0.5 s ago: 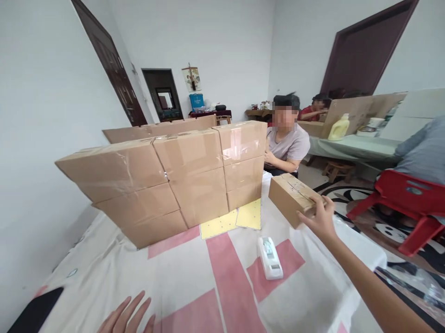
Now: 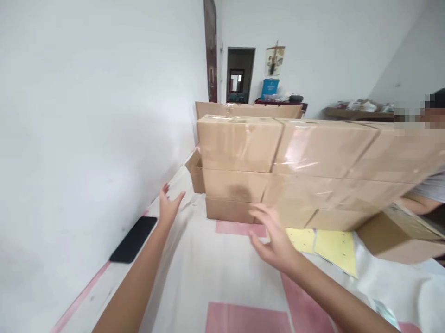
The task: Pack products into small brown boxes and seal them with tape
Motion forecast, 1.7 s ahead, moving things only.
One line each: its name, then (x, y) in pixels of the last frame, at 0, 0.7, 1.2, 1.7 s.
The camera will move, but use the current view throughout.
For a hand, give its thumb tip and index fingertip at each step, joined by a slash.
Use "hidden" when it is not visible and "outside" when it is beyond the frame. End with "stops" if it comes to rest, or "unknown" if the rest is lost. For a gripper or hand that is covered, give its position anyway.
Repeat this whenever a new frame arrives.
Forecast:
left hand: (185, 191)/(170, 183) (182, 177)/(187, 175) (176, 179)/(180, 178) (177, 175)/(184, 178)
right hand: (254, 230)/(251, 212) (201, 185)/(203, 180) (195, 188)/(202, 178) (196, 191)/(204, 182)

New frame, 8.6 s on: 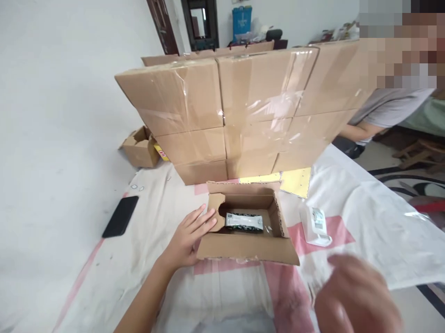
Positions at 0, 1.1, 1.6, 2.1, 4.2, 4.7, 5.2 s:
small brown box with notched flaps: (247, 225) (245, 224) (248, 222) (239, 225) (244, 216) (244, 212) (241, 216)
right hand: (302, 289)/(296, 254) (282, 203)/(272, 208) (286, 215)/(278, 198) (282, 212)/(268, 212) (277, 223)/(271, 201) (282, 226)/(276, 199) (272, 217)/(274, 198)

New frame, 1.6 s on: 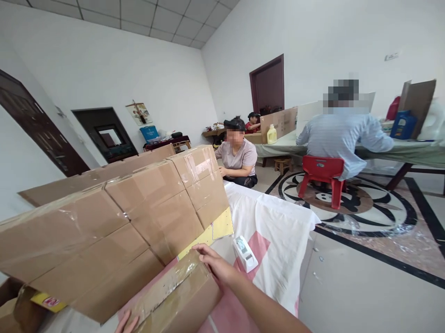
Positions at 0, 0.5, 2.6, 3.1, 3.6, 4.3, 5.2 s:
small brown box with notched flaps: (177, 298) (174, 310) (176, 294) (175, 288) (174, 297) (180, 300) (164, 305)
right hand: (201, 260)/(192, 250) (204, 259)/(197, 268) (201, 274)/(193, 257) (202, 273)/(195, 251) (201, 272)/(198, 252) (219, 270)/(215, 260) (240, 234)/(236, 237)

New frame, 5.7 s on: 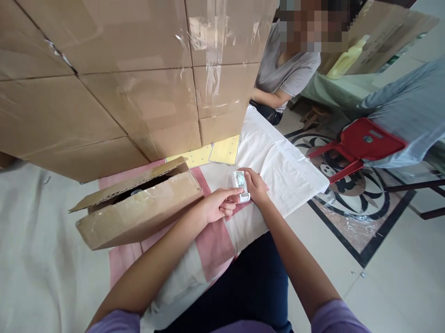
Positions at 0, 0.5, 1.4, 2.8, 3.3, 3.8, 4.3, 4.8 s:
left hand: (245, 190)/(244, 194) (250, 192)/(247, 199) (252, 205)/(252, 203) (248, 204)/(251, 207) (249, 207)/(253, 210) (252, 205)/(256, 207) (247, 208)/(250, 212) (250, 215)/(252, 219)

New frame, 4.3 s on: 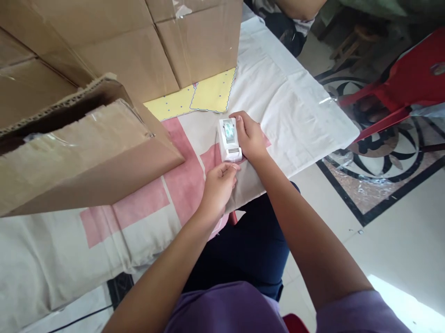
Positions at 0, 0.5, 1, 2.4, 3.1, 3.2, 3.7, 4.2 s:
small brown box with notched flaps: (83, 153) (83, 153) (83, 153) (99, 145) (101, 150) (102, 150) (107, 148) (110, 148)
left hand: (237, 165)/(242, 170) (241, 174)/(243, 179) (198, 220)/(208, 227) (100, 171)/(80, 128) (92, 176)/(83, 133) (89, 177)/(88, 137) (74, 163)/(94, 150) (82, 167)/(97, 141)
right hand: (239, 112)/(227, 118) (236, 111)/(227, 119) (203, 223)/(199, 205) (24, 127)/(77, 131) (53, 131)/(87, 133) (56, 129)/(88, 133) (64, 132)/(81, 128) (44, 132)/(77, 127)

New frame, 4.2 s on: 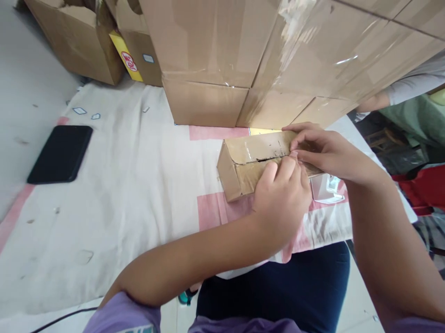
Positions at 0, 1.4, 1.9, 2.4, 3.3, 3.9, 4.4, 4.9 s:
small brown box with notched flaps: (263, 164) (253, 174) (253, 174) (253, 174) (251, 172) (246, 171) (252, 179) (241, 196)
small blue-edged label sticker: (79, 111) (79, 111) (69, 98) (52, 77) (312, 168) (300, 185) (291, 199) hidden
right hand: (289, 154)/(292, 154) (128, 117)/(115, 112) (84, 120)/(81, 113) (39, 76)/(43, 81) (322, 175)/(317, 170) (311, 197)/(305, 192) (301, 205)/(304, 181) (289, 235)/(293, 208)

